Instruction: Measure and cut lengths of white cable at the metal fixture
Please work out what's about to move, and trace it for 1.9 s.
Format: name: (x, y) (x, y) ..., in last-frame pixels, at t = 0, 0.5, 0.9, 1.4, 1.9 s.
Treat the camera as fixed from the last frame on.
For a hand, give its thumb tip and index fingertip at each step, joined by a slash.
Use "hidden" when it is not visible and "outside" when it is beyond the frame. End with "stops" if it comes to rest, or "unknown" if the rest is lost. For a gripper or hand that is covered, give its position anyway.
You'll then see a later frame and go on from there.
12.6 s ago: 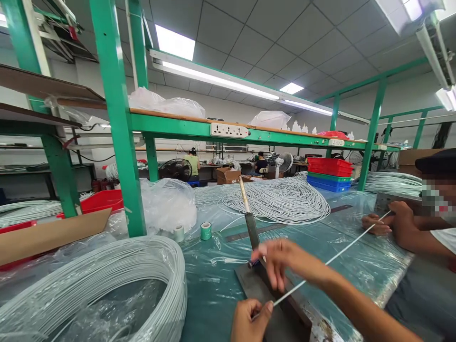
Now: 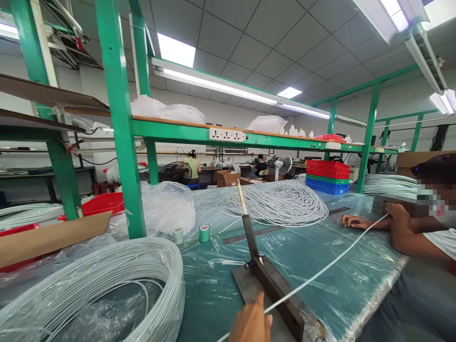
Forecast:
white cable: (321, 273) (306, 269) (308, 265) (310, 260) (312, 259)
metal cutter lever with brass-colored handle: (247, 218) (247, 218) (247, 218) (259, 217) (308, 272)
left hand: (261, 311)/(264, 292) (261, 296)/(254, 313) unknown

